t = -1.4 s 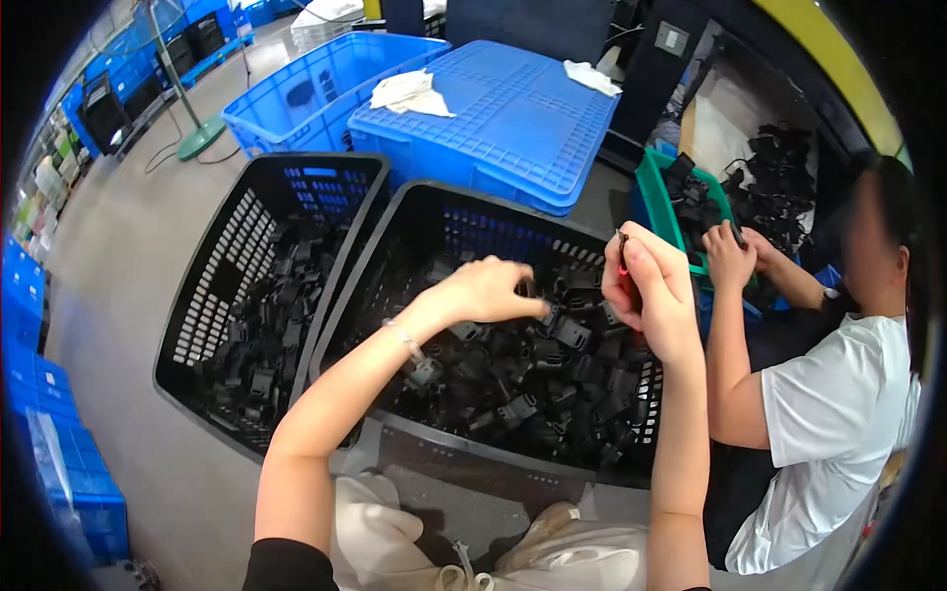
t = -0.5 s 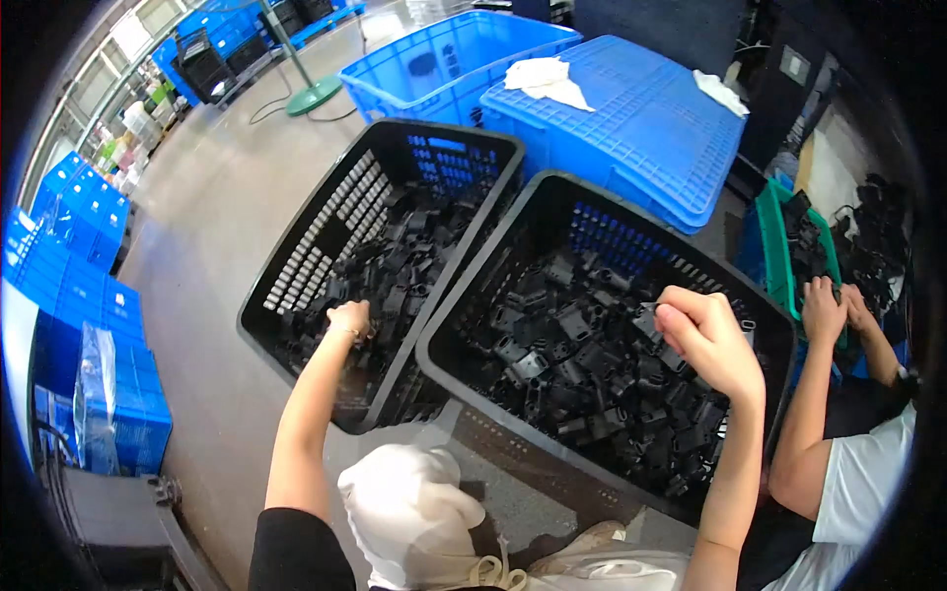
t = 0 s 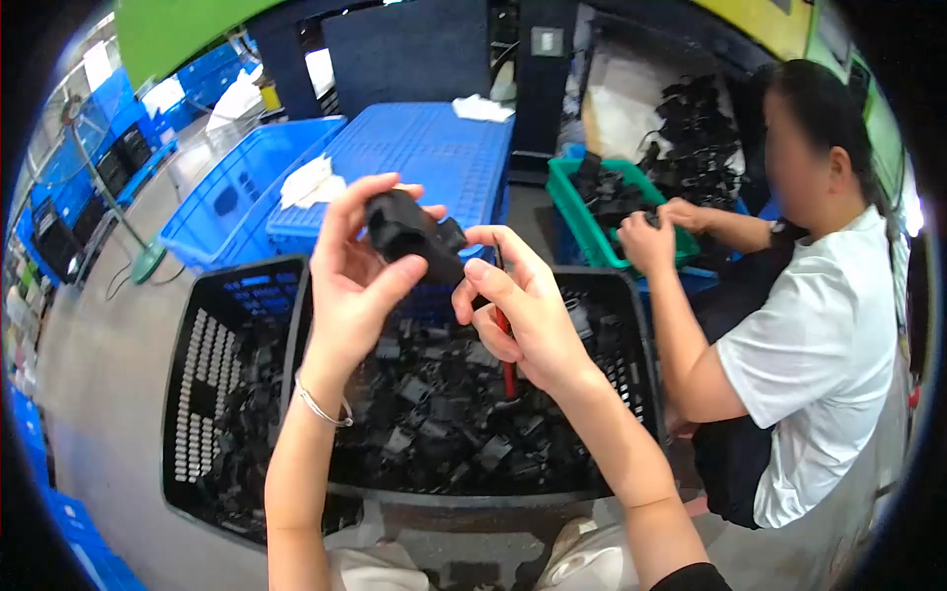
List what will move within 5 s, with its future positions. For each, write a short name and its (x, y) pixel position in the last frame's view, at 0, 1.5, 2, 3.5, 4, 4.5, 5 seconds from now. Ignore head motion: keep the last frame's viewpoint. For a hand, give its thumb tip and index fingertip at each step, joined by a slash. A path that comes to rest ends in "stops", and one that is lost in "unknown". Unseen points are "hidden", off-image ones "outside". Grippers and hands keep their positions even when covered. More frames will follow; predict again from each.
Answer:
red-handled trimming knife: (503, 318) (489, 317) (490, 329) (500, 331) (495, 322) (516, 297) (524, 301)
black plastic molded part: (414, 236) (452, 329) (458, 344) (465, 348) (468, 337) (478, 318) (477, 312)
left hand: (425, 262)/(390, 175) (467, 319)/(464, 291) (479, 329)/(479, 302) (481, 336)/(480, 303) (474, 333)/(473, 300) (472, 329)/(476, 285) (470, 327)/(470, 291)
right hand: (469, 262)/(456, 246) (497, 326)/(497, 327) (493, 337)/(502, 342) (496, 342)/(506, 342) (496, 329)/(510, 341) (506, 309)/(510, 321) (498, 313)/(498, 294)

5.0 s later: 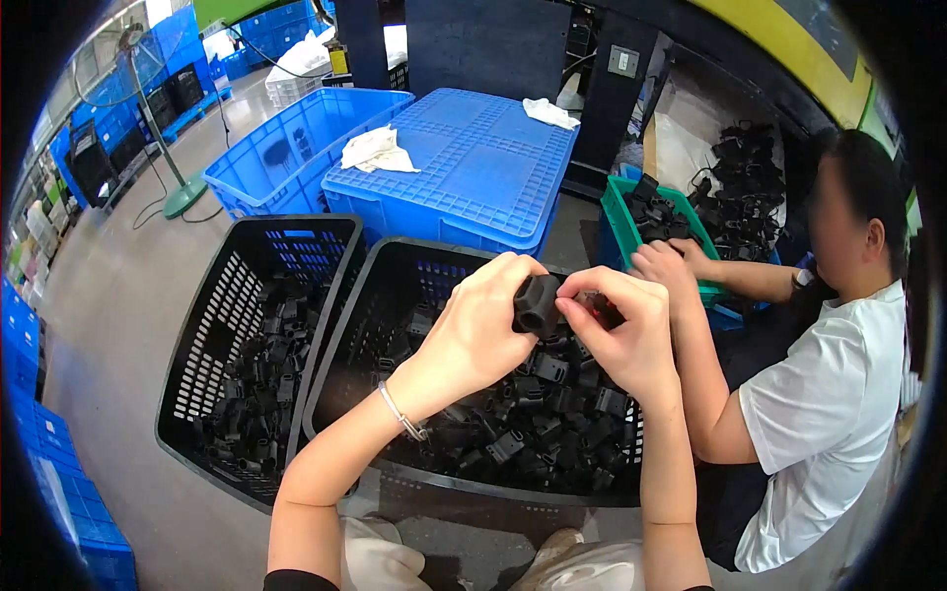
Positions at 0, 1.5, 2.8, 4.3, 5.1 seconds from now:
red-handled trimming knife: (589, 301) (533, 417) (529, 316) (552, 345) (547, 341)
black plastic molded part: hidden hidden (167, 150) (527, 363) (528, 359)
left hand: (528, 318)/(536, 284) (288, 385)/(278, 380) (162, 171)/(180, 139) (535, 386)/(540, 330) (534, 385)/(538, 332)
right hand: (562, 308)/(567, 290) (515, 468)/(530, 444) (512, 299)/(516, 306) (553, 349)/(562, 351) (552, 340)/(560, 351)

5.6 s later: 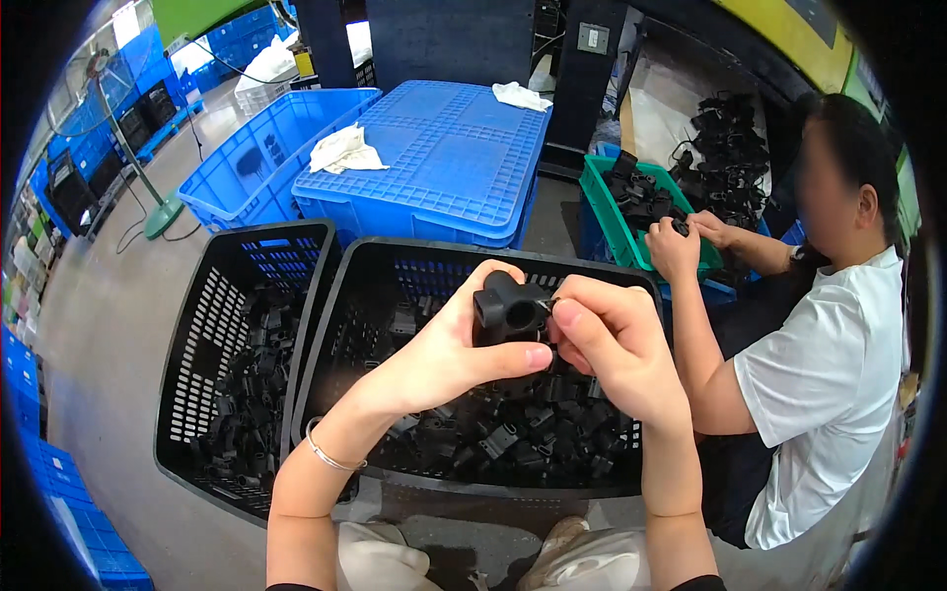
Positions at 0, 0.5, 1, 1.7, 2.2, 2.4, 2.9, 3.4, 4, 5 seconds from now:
red-handled trimming knife: (549, 306) (538, 299) (538, 301) (540, 303) (535, 301) (528, 300) (545, 285) (493, 327) (475, 341) (589, 272)
black plastic molded part: (511, 307) (508, 299) (505, 301) (509, 300) (506, 295) (504, 294) (493, 298) hidden hidden hidden
left hand: (549, 359)/(527, 300) (546, 337)/(508, 265) (544, 339)/(498, 258) (549, 339)/(502, 264) (545, 332)/(499, 263) (540, 330)/(498, 265) (519, 320)/(503, 312) (446, 338)/(442, 334) (270, 408)/(256, 396) (549, 324)/(546, 222)
right hand: (545, 312)/(546, 341) (543, 305)/(558, 330) (540, 309)/(558, 338) (540, 307)/(564, 334) (536, 306)/(556, 333) (531, 306)/(556, 329) (540, 287)/(558, 324) (492, 328)/(523, 354) (475, 348)/(495, 355) (559, 286)/(541, 255)

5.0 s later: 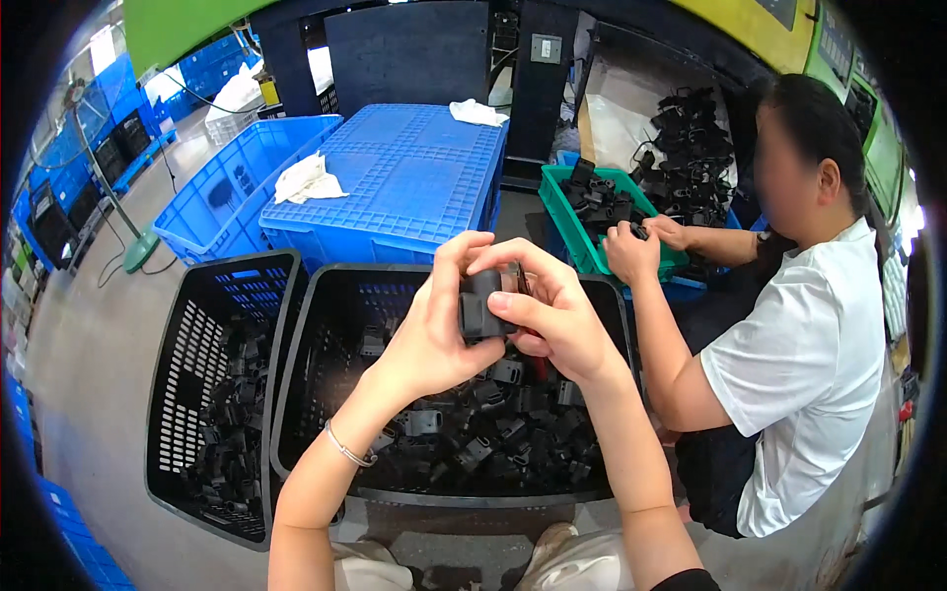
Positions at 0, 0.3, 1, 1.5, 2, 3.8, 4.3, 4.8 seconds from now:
red-handled trimming knife: (522, 284) (517, 280) (472, 336) (469, 338) (463, 347) (485, 322) (482, 315) (476, 309)
black plastic molded part: (485, 306) (477, 326) (456, 354) (445, 361) (448, 360) (456, 314) (451, 308) (446, 304)
left hand: (496, 337)/(482, 240) (498, 353)/(491, 263) (469, 373)/(466, 324) (459, 383)/(458, 330) (458, 389)/(455, 339) (492, 359)/(457, 284) (483, 345)/(447, 280) (479, 341)/(441, 280)
right hand: (492, 300)/(476, 272) (511, 285)/(498, 283) (480, 337)/(479, 326) (472, 340)/(470, 339) (471, 347)/(469, 341) (492, 329)/(502, 334) (485, 326)/(495, 328) (478, 320)/(491, 321)

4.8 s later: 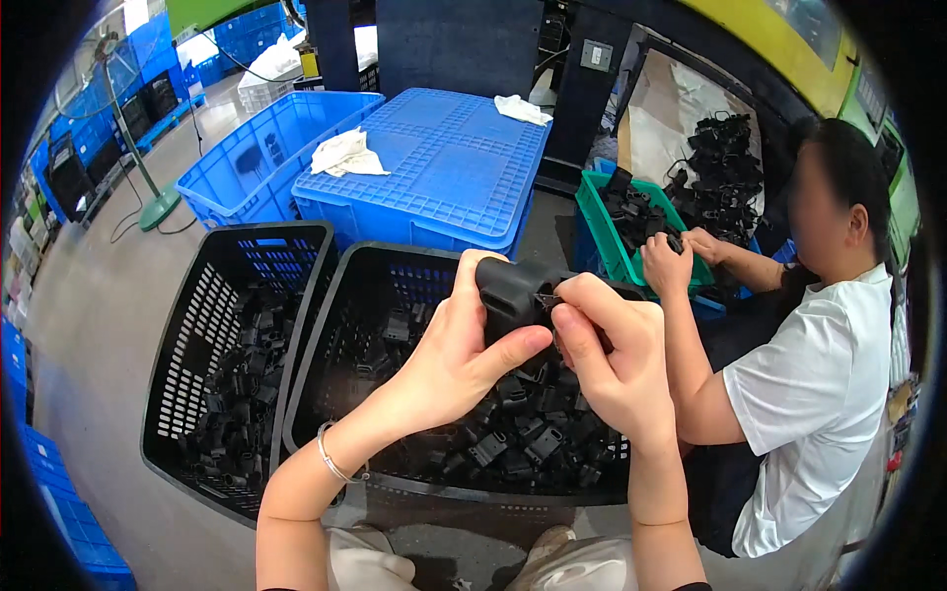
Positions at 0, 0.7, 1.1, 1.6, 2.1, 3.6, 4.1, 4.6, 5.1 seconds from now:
red-handled trimming knife: (549, 303) (542, 331) (536, 337) (541, 314) (513, 311) (569, 296) (547, 318) (541, 318) (533, 321)
black plastic molded part: (516, 294) (518, 359) (511, 361) (511, 349) hidden hidden hidden hidden hidden
black plastic molded part: hidden hidden hidden hidden hidden (501, 292) (509, 328) (506, 328) (497, 331)
left hand: (549, 335)/(510, 269) (542, 391)/(528, 336) (544, 409)/(518, 341) (536, 396)/(517, 333) (344, 276)/(335, 262) (516, 304)/(524, 262) (519, 326)/(534, 292) (510, 328)/(528, 293) (510, 339)/(523, 300)
right hand: (551, 314)/(562, 317) (550, 340)/(553, 341) (543, 345)/(545, 344) (544, 320)/(545, 335) (518, 312)/(525, 334) (574, 306)/(563, 303) (550, 330)/(545, 317) (542, 328)/(536, 311) (535, 335)/(529, 328)

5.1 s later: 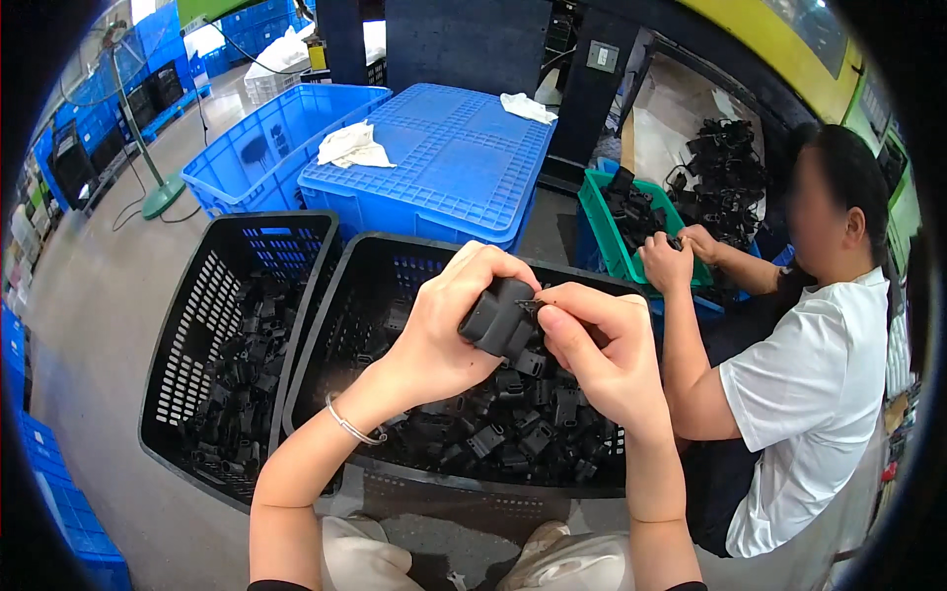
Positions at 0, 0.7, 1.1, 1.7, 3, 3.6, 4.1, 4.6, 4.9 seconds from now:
red-handled trimming knife: (533, 307) (526, 305) (539, 296) (573, 279) (501, 286) (567, 303) (549, 296) (566, 318) (585, 310)
black plastic molded part: (497, 318) (499, 310) (510, 306) (521, 343) hidden hidden hidden hidden hidden
black plastic molded part: hidden hidden hidden hidden (336, 251) (529, 316) (512, 308) (509, 326) (514, 332)
left hand: (510, 326)/(523, 287) (510, 313)/(516, 282) (492, 307)/(514, 270) (513, 373)/(541, 323) (336, 236)/(362, 212) (534, 333)/(558, 288) (518, 322)/(538, 281) (514, 335)/(534, 297) (516, 360)/(537, 300)
right hand: (534, 321)/(528, 315) (530, 311)/(529, 299) (536, 306)/(538, 304) (546, 283)/(550, 282) (499, 299)/(502, 307) (569, 317)/(566, 318) (549, 310)/(543, 305) (541, 337)/(540, 337) (534, 317)/(537, 346)

